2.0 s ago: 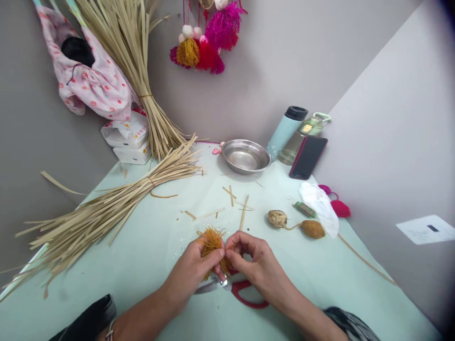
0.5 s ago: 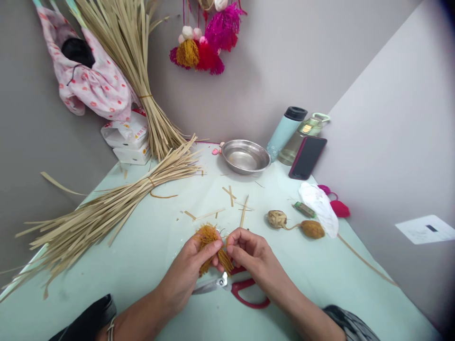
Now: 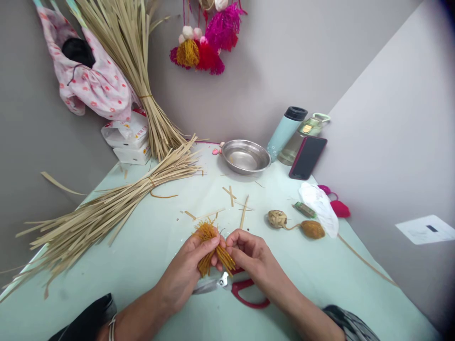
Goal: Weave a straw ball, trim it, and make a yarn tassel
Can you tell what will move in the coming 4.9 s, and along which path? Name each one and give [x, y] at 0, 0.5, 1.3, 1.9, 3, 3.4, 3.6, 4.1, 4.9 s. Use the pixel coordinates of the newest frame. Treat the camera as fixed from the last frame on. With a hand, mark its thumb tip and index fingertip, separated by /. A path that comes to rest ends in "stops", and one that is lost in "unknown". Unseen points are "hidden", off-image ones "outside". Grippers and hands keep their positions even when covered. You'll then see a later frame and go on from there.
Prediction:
mustard yellow yarn tassel: [211, 247] [211, 248] [210, 246] [221, 259] [216, 254] [210, 250] [216, 256] stops
left hand: [220, 236]/[224, 243] [227, 247]/[223, 249] [220, 237]/[223, 245] [233, 252]/[234, 256] [228, 250]/[225, 255] [220, 239]/[222, 245] [230, 251]/[229, 256] [227, 248]/[226, 251] [228, 248]/[225, 254]
right hand: [224, 246]/[229, 254] [225, 243]/[230, 250] [225, 244]/[228, 253] [234, 237]/[234, 247] [231, 238]/[235, 254] [222, 253]/[227, 265] [228, 241]/[235, 262] [226, 241]/[229, 254] [230, 241]/[229, 241]

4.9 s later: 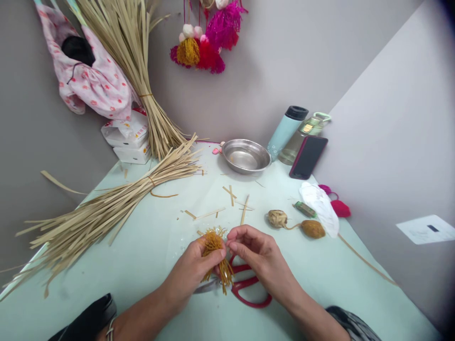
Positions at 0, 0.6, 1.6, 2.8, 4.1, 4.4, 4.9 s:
right hand: [231, 240]/[230, 240] [228, 244]/[228, 255] [226, 246]/[232, 260] [228, 245]/[229, 254] [225, 251]/[228, 257] [227, 252]/[229, 257] [228, 255]/[229, 256]

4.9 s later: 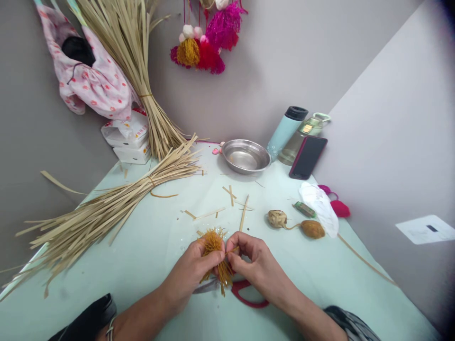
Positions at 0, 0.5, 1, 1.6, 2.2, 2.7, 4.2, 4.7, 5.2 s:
left hand: [226, 251]/[224, 256] [227, 253]/[224, 257] [223, 251]/[220, 254] [225, 264]/[226, 236] [224, 249]/[223, 254] [227, 249]/[224, 250] [229, 253]/[225, 260] [227, 254]/[226, 257] [224, 250]/[223, 251]
right hand: [228, 255]/[229, 256] [228, 255]/[228, 257] [223, 257]/[227, 260] [225, 258]/[230, 256] [220, 265]/[224, 267] [227, 254]/[228, 260] [223, 265]/[227, 261] [226, 266]/[227, 262] [226, 264]/[232, 265]

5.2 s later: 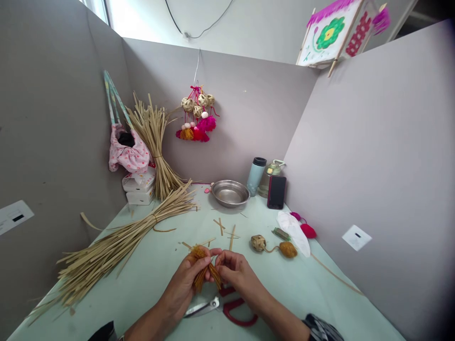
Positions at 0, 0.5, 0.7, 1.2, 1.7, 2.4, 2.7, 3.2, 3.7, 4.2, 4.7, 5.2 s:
left hand: [212, 256]/[212, 259] [216, 260]/[215, 264] [214, 257]/[212, 259] [215, 260]/[214, 262] [215, 259]/[215, 264] [213, 261]/[214, 266] [213, 257]/[213, 263] [218, 266]/[219, 258] [216, 260]/[220, 264] [215, 260]/[214, 260] [216, 263]/[218, 262] [216, 260]/[216, 263]
right hand: [214, 268]/[219, 270] [214, 263]/[217, 266] [214, 259]/[216, 265] [216, 257]/[218, 269] [212, 263]/[216, 268] [213, 270]/[216, 271] [213, 268]/[218, 272] [216, 264]/[219, 267] [215, 259]/[220, 276] [214, 258]/[218, 267] [216, 261]/[218, 268] [215, 257]/[219, 268]

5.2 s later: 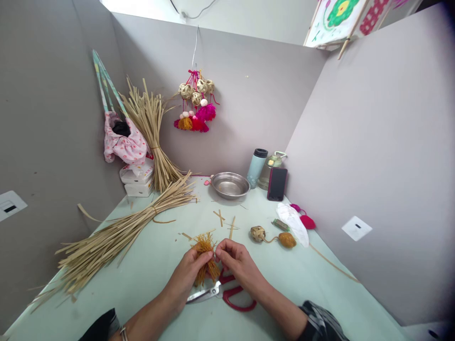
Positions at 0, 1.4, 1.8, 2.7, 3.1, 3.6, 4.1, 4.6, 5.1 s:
right hand: [215, 247]/[218, 258] [214, 258]/[218, 260] [213, 257]/[217, 259] [213, 253]/[217, 258] [219, 242]/[219, 252] [213, 253]/[218, 260] [216, 246]/[219, 254] [210, 258]/[212, 267] [213, 257]/[217, 262]

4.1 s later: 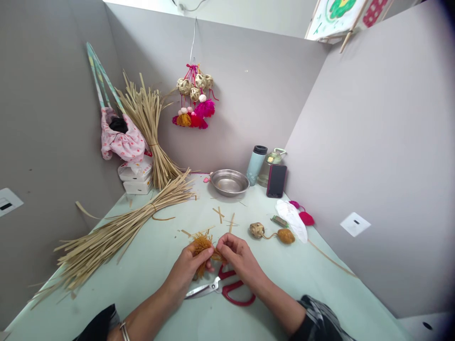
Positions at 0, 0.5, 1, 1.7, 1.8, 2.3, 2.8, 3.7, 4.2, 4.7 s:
right hand: [216, 242]/[219, 250] [209, 254]/[211, 263] [212, 253]/[216, 258] [211, 253]/[213, 261] [212, 250]/[216, 259] [216, 244]/[222, 261] [214, 245]/[216, 252] [212, 251]/[215, 254] stops

